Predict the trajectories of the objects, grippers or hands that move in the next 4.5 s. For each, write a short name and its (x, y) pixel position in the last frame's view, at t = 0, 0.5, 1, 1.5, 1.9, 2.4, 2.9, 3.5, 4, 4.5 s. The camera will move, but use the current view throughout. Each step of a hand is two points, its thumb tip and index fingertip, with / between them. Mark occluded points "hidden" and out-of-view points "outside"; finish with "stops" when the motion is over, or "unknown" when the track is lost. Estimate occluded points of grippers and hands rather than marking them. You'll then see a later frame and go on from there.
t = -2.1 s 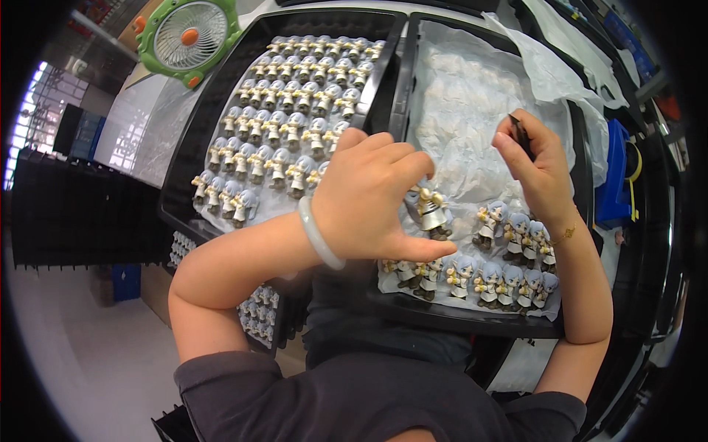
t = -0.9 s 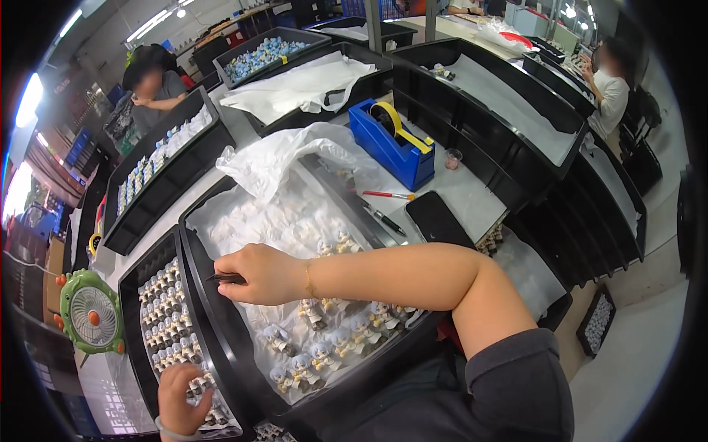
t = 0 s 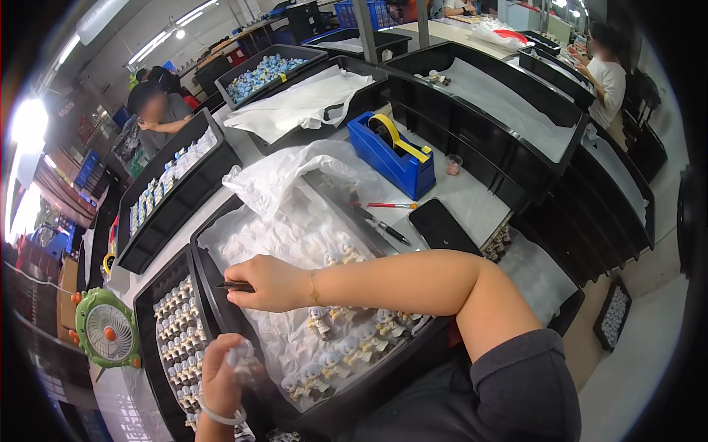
black tweezers: (237, 286) (249, 280) (258, 272) (259, 269) (258, 269) (259, 269) (258, 264) (252, 271) (233, 298) (232, 292)
blue-haired figurine in white robe: (243, 360) (219, 352) (226, 356) (251, 353) (254, 357) (252, 354) (186, 353) (245, 416) hidden hidden
left hand: (237, 355)/(239, 341) (207, 360)/(207, 333) (260, 373)/(210, 333) (273, 370)/(231, 332) (270, 367)/(237, 334) (269, 365)/(234, 332) (213, 373)/(184, 333) (254, 429)/(242, 401) (241, 434)/(233, 411) (309, 325)/(307, 308)
right hand: (232, 298)/(244, 290) (243, 294)/(252, 287) (250, 286)/(263, 283) (251, 287)/(266, 282) (251, 286)/(265, 283) (252, 284)/(266, 283) (253, 277)/(261, 277) (245, 285)/(254, 284) (231, 309)/(234, 301) (231, 303)/(235, 296)

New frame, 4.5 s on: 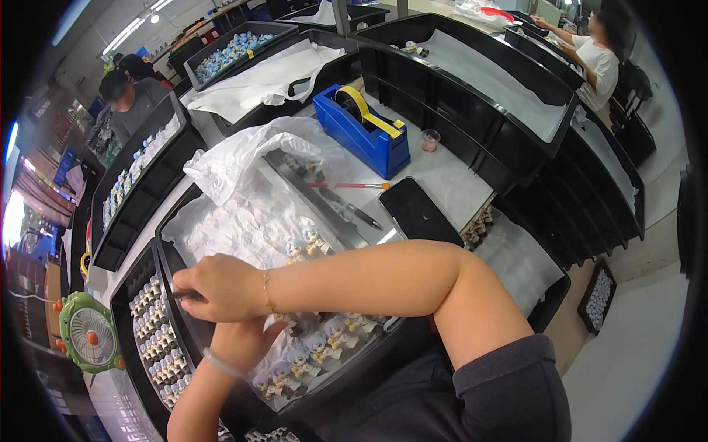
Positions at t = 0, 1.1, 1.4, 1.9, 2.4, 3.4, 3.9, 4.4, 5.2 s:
black tweezers: (188, 294) (226, 259) (230, 255) (229, 241) (230, 230) (179, 307) (176, 293) (189, 293) (130, 345)
white tissue paper sheet: (257, 152) (257, 152) (257, 152) (257, 152) (257, 152) (257, 152) (255, 147) (143, 221) (121, 405)
blue-haired figurine in white robe: hidden (192, 366) (212, 360) (184, 360) (222, 409) hidden hidden (224, 419) (224, 419)
left hand: (275, 321)/(271, 304) (230, 389)/(177, 336) (234, 370)/(198, 336) (205, 376)/(170, 333) (236, 424)/(215, 392) (225, 421)/(213, 415) (197, 180)/(201, 158) (55, 263)/(60, 259) (121, 413)/(122, 403)
right hand: (187, 307)/(192, 298) (200, 294)/(214, 289) (203, 294)/(216, 290) (203, 284)/(213, 283) (195, 276)/(202, 275) (181, 320)/(185, 309) (173, 305)/(181, 294) (185, 309)/(163, 276) (147, 364)/(125, 340)

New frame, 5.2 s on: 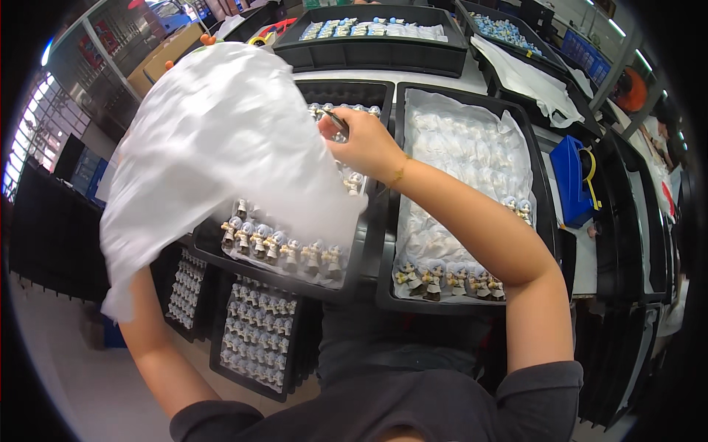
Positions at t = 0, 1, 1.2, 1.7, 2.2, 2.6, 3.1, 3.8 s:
black tweezers: (337, 124) (475, 197) (498, 212) (498, 212) (498, 212) (498, 212) (498, 212) hidden
white tissue paper sheet: (221, 155) (176, 233) (194, 228) (215, 277) (282, 316) (309, 247) (283, 273) (304, 189)
left hand: (194, 163)/(206, 157) (254, 148)/(264, 143) (242, 104)/(250, 99) (258, 152)/(273, 145) (355, 245)/(373, 241) unknown
right hand: (318, 153)/(317, 116) (443, 176)/(446, 150) (348, 266)/(348, 155) (257, 290)/(222, 160) (289, 230)/(295, 212) (348, 155)/(359, 147) (346, 235)/(323, 220) (367, 138)/(353, 128)

